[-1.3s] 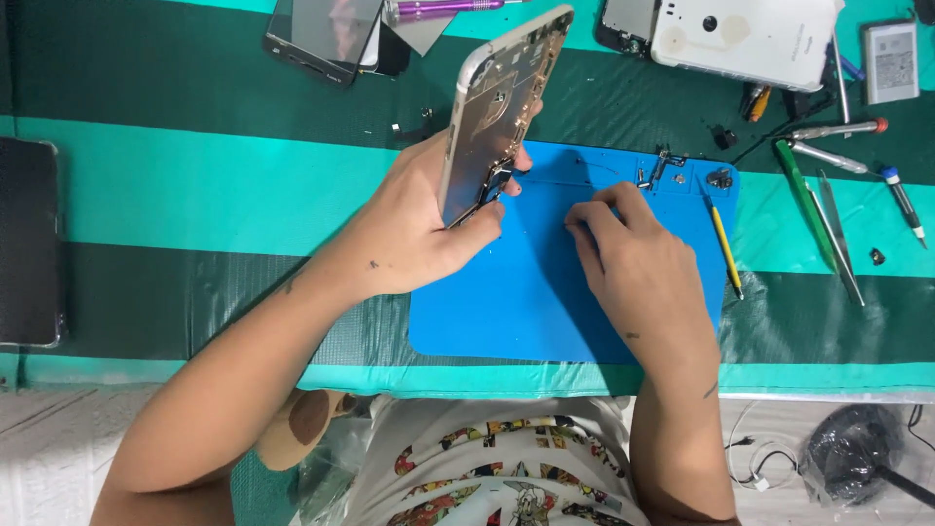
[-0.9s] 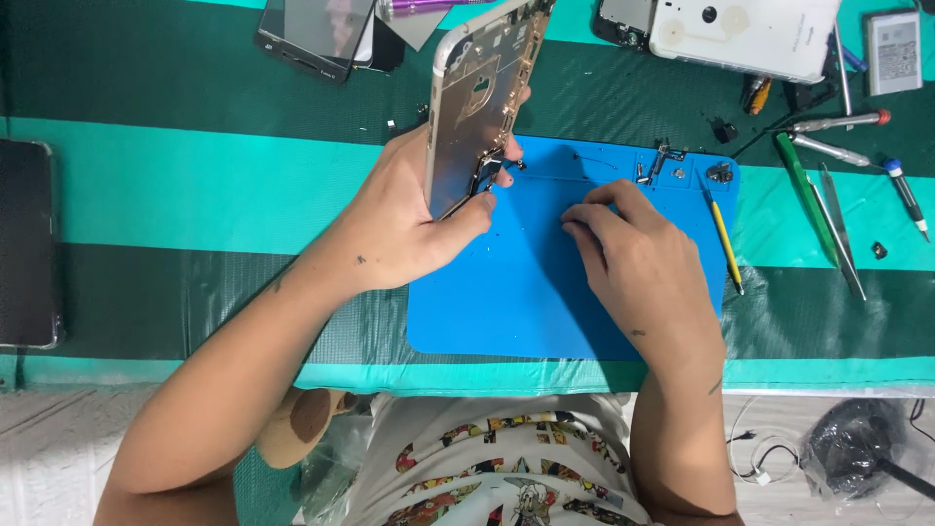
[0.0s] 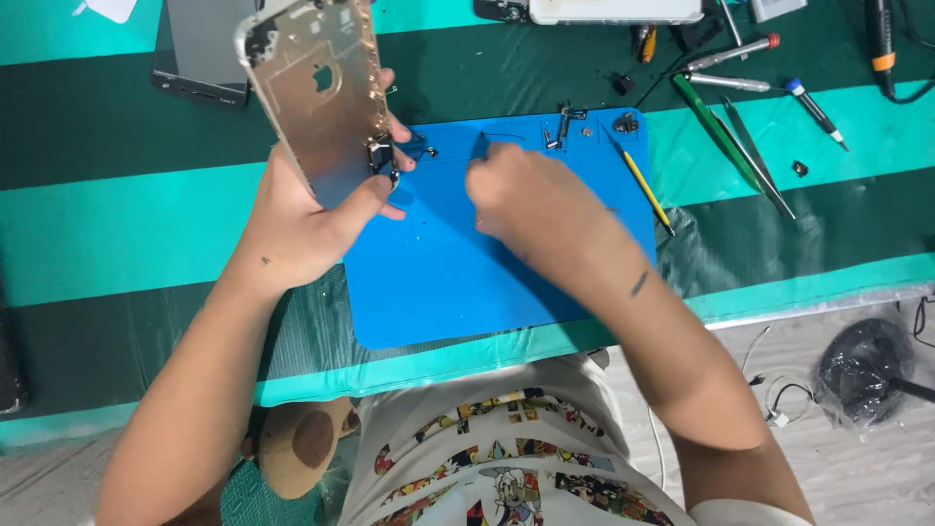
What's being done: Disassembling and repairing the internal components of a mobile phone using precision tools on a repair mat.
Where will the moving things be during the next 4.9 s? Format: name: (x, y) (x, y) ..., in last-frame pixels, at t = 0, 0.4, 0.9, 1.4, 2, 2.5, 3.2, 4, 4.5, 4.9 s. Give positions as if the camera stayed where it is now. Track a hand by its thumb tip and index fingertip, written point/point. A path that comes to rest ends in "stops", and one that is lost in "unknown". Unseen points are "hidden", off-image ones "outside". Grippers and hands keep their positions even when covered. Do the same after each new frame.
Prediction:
gold iPhone rear housing: (327, 99) (348, 113) (469, 163) (548, 175) (540, 201) (540, 198) (517, 189) (492, 176) (468, 157) (471, 160)
black precision screwdriver: hidden hidden hidden hidden hidden hidden hidden (652, 293) (643, 330) (610, 322)
left hand: (392, 173)/(390, 84) (418, 196)/(411, 100) (497, 233)/(519, 174) (564, 276)/(590, 175) (525, 286)/(523, 262) (517, 282)/(504, 260) (520, 245)/(548, 186) (495, 234)/(554, 215) (501, 233)/(525, 125) (506, 243)/(561, 232)
right hand: (510, 204)/(510, 205) (625, 272)/(625, 266) (636, 278)/(625, 266) (633, 258)/(638, 242) (560, 253)/(554, 245) (548, 256)/(543, 249) (541, 249)/(535, 223) (646, 321)/(612, 285) (657, 341)/(610, 318) (620, 336)/(649, 320)

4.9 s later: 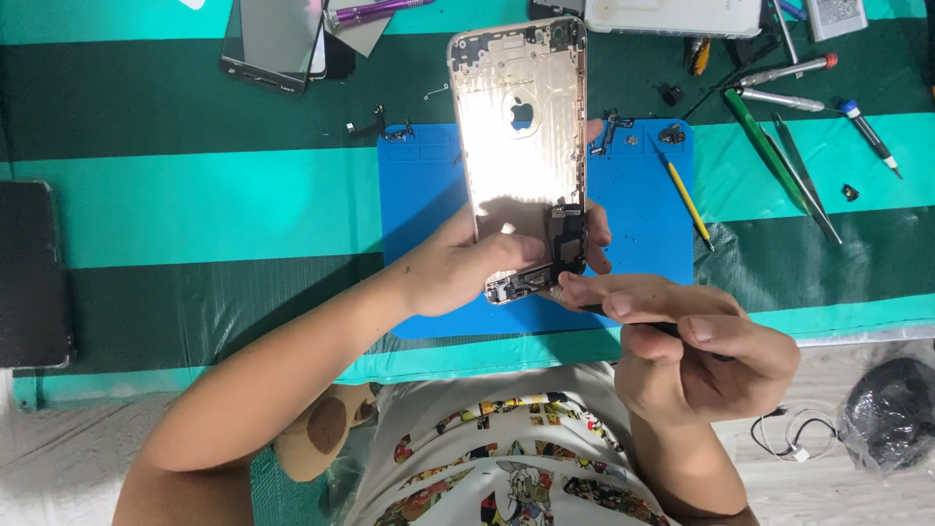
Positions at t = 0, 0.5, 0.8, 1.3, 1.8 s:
black precision screwdriver: (653, 327) (654, 313) stops
left hand: (551, 242)/(605, 236) (547, 242)/(599, 228) stops
right hand: (663, 342)/(694, 329) (670, 326)/(701, 312) (671, 316)/(705, 306) (664, 325)/(708, 306) (668, 328)/(705, 315)

